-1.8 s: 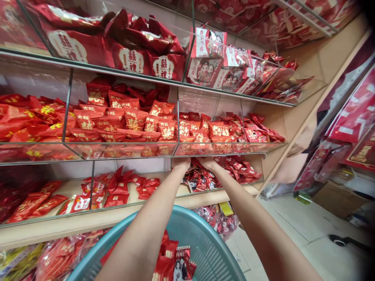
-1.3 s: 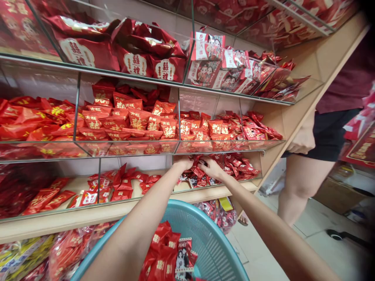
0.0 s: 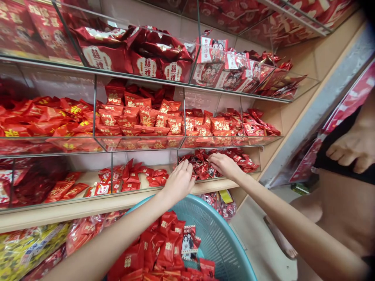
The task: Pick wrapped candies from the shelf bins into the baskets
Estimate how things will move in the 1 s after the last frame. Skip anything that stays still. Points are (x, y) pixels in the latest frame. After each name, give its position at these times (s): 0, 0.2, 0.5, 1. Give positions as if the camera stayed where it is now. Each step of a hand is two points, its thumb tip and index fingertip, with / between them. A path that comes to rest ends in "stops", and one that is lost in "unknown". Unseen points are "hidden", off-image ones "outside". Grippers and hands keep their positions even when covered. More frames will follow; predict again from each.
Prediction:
red candy packet with cartoon couple: hidden hidden (189, 190) (177, 222)
red candy packet with cartoon couple: hidden (214, 168) (203, 184) (191, 231)
left hand: (194, 177)/(193, 165) (192, 180)/(191, 168) (186, 188)/(186, 185) (181, 208)/(181, 216)
right hand: (211, 164)/(209, 165) (213, 167)/(213, 169) (205, 187)/(208, 191) (198, 225)/(198, 232)

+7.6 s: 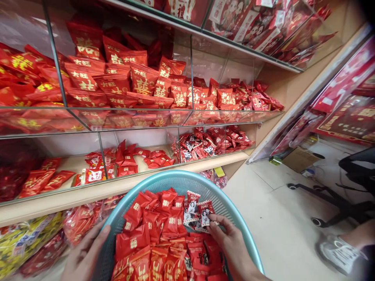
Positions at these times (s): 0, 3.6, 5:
right hand: (210, 221)/(211, 218) (180, 167)/(176, 152) (195, 190)/(195, 185)

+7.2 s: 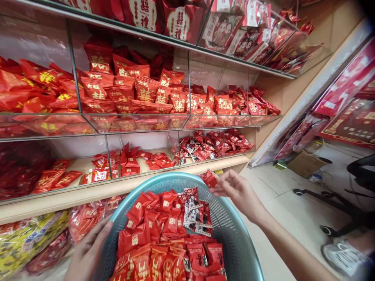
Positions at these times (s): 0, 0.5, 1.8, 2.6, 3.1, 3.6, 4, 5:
red candy packet with cartoon couple: (209, 180) (208, 203) (206, 212) stops
red candy packet with cartoon couple: hidden hidden hidden (200, 147) (193, 222) (191, 228) stops
right hand: (219, 179)/(220, 183) (220, 218)/(216, 225) (185, 150)/(180, 150) (206, 147)/(204, 148) (200, 211)/(201, 221) (194, 211)/(194, 216) (199, 152)/(202, 147) (202, 152)/(197, 154)

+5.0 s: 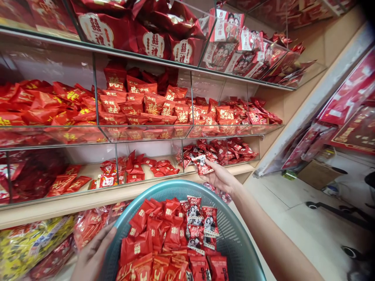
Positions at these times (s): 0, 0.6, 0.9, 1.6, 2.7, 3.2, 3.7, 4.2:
red candy packet with cartoon couple: (202, 165) (200, 194) (199, 203) (197, 214) stops
red candy packet with cartoon couple: hidden hidden hidden hidden hidden (195, 153) (211, 195) (210, 217)
right hand: (205, 160)/(200, 162) (203, 197)/(203, 194) (204, 197)/(205, 200) (196, 204)/(200, 207) (188, 158)/(190, 154) (191, 157)/(193, 148) (212, 204)/(212, 180) (229, 245)/(208, 223)

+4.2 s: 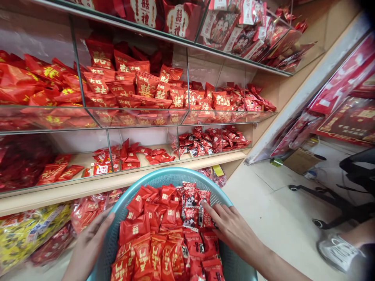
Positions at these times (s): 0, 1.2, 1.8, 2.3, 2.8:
red candy packet with cartoon couple: hidden hidden (193, 166) (173, 217) (174, 218)
left hand: (114, 216)/(115, 207) (112, 216)/(114, 208) (111, 203)/(112, 189) (158, 214)/(164, 210) (158, 215)/(160, 220)
right hand: (220, 222)/(202, 204) (183, 152)/(185, 152) (205, 166)/(206, 172) (190, 209)/(191, 217) (189, 204)/(192, 213)

